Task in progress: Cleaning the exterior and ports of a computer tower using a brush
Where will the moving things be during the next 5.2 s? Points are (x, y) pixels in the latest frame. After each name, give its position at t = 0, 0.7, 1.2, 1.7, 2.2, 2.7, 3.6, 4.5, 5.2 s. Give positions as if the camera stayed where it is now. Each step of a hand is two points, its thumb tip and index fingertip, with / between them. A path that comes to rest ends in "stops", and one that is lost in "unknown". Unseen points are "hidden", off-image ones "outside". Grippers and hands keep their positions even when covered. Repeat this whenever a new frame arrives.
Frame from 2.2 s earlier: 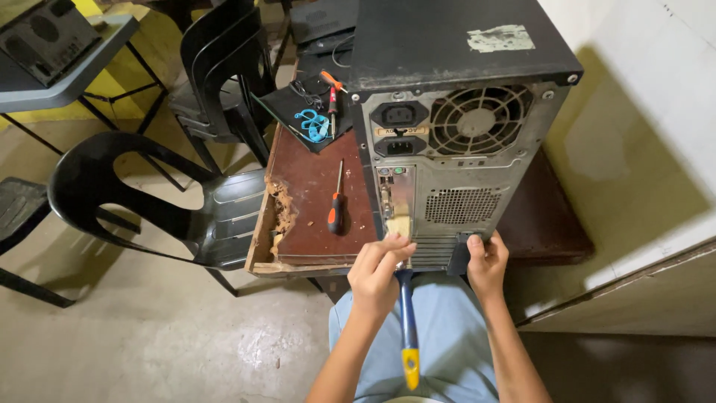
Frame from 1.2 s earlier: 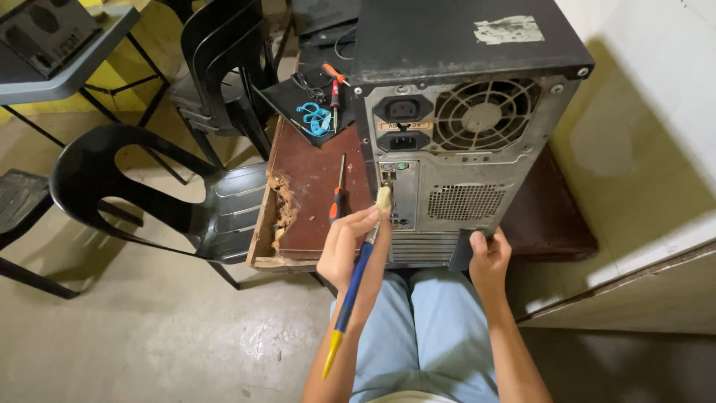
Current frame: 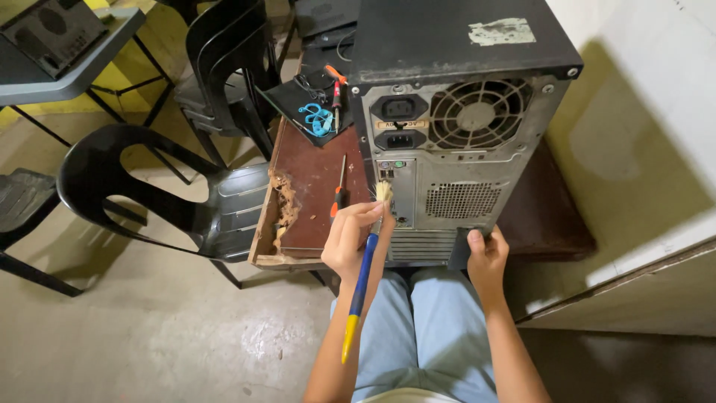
paintbrush with blue and yellow handle: (367, 264) (363, 266) (364, 269) (360, 250) (382, 256) (372, 261) (369, 258) (376, 247) (384, 231)
left hand: (379, 203)/(381, 212) (382, 198)/(384, 210) (383, 204)/(385, 216) (390, 180)/(386, 191) (410, 187)/(407, 197) (397, 212)/(408, 201) (398, 198)/(401, 196) (412, 182)/(407, 182) (419, 162)/(416, 164)

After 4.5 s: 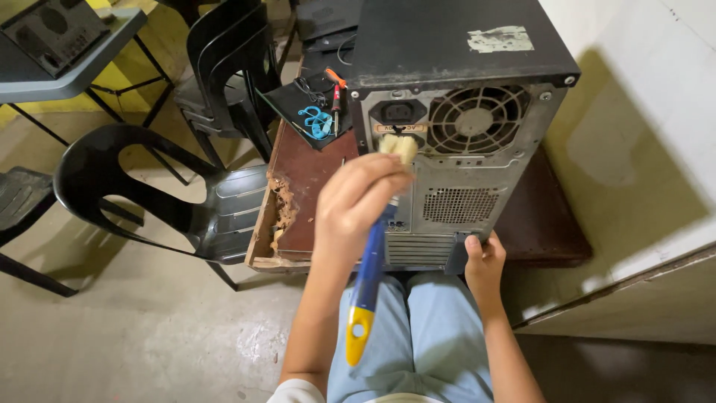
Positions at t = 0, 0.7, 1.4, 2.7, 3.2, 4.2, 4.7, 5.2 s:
paintbrush with blue and yellow handle: (376, 244) (385, 228) (358, 234) (458, 240) (509, 254) (484, 273) (437, 287) (425, 287)
left hand: (413, 181)/(408, 181) (421, 160)/(417, 163) (407, 166)/(415, 166) (499, 180)/(502, 163) (531, 209)/(540, 178) (517, 245)/(513, 232) (458, 231)/(463, 231) (448, 234)/(451, 230)
right hand: (466, 237)/(468, 230) (466, 237)/(467, 230) (467, 233)/(466, 229) (466, 234)/(467, 226) (473, 241)/(467, 242) (469, 246)/(469, 255) (469, 237)/(468, 237) (468, 232)/(465, 231)

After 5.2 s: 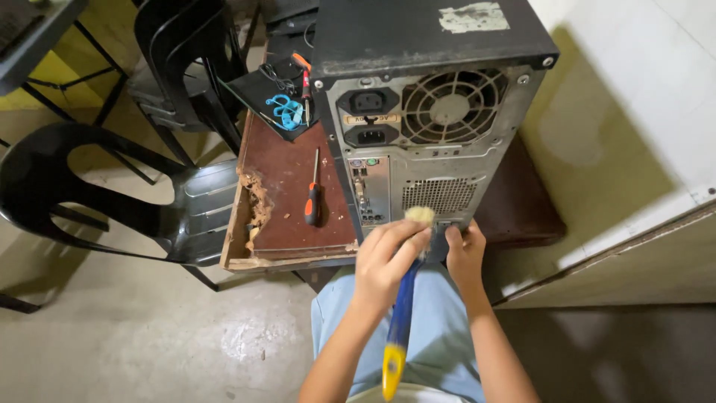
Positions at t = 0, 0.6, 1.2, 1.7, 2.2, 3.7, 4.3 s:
paintbrush with blue and yellow handle: (405, 294) (373, 306) (362, 296) (343, 291) (369, 296) (398, 299) (354, 304)
left hand: (425, 237)/(428, 233) (392, 270)/(394, 258) (374, 245)/(378, 243) (357, 244)/(363, 240) (378, 255)/(387, 252) (408, 250)/(413, 249) (360, 254)/(364, 251)

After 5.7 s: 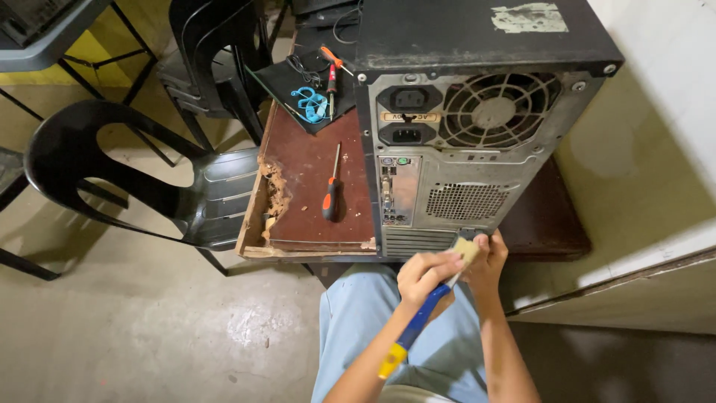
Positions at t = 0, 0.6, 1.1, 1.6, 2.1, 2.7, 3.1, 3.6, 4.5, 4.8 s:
paintbrush with blue and yellow handle: (426, 309) (345, 293) (441, 303) (363, 288) (370, 293) (428, 304) (370, 290) (387, 298) (354, 304) (436, 306)
left hand: (461, 271)/(463, 264) (350, 244)/(346, 251) (463, 264)/(455, 263) (391, 247)/(382, 248) (384, 247)/(368, 254) (462, 270)/(449, 267) (383, 249)/(376, 251) (399, 254)/(396, 261) (356, 260)/(352, 265) (451, 273)/(445, 275)

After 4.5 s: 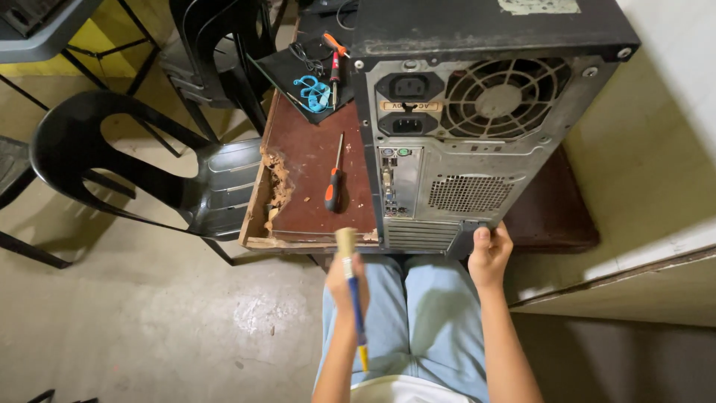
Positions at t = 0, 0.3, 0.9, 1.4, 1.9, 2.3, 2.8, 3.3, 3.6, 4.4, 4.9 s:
paintbrush with blue and yellow handle: (355, 294) (438, 296) (368, 296) (435, 305) (348, 299) (426, 296) (357, 295) (409, 293) (359, 296) (346, 297) (382, 291)
left hand: (357, 250)/(353, 256) (453, 264)/(447, 266) (373, 255)/(372, 269) (457, 281)/(447, 277) (348, 259)/(352, 269) (452, 269)/(435, 274) (358, 256)/(361, 267) (420, 267)/(420, 265) (359, 260)/(361, 272) (350, 272)/(345, 267) (391, 249)/(386, 261)

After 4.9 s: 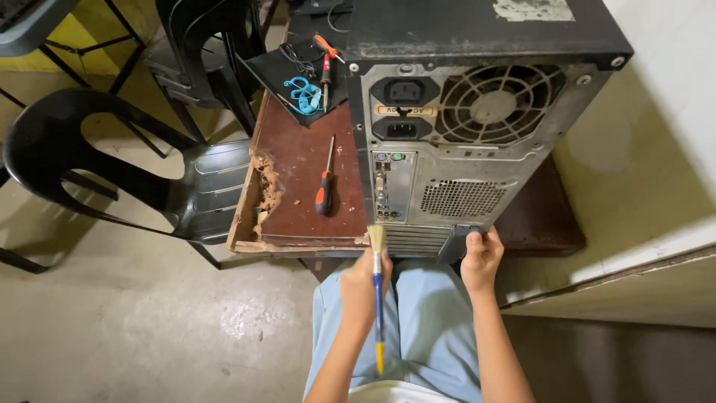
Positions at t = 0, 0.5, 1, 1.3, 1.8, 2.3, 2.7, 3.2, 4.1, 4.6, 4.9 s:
paintbrush with blue and yellow handle: (378, 294) (389, 291) (385, 304) (376, 284) (386, 294) (385, 294) (395, 281) (404, 284) (410, 282) (402, 291) (407, 282)
left hand: (387, 252)/(382, 264) (399, 241)/(392, 264) (400, 264)/(391, 279) (395, 237)/(400, 257) (407, 254)/(417, 261) (407, 249)/(418, 285) (415, 235)/(429, 264) (416, 254)/(429, 271) (437, 245)/(435, 274) (430, 258)/(431, 276) (433, 252)/(427, 275)

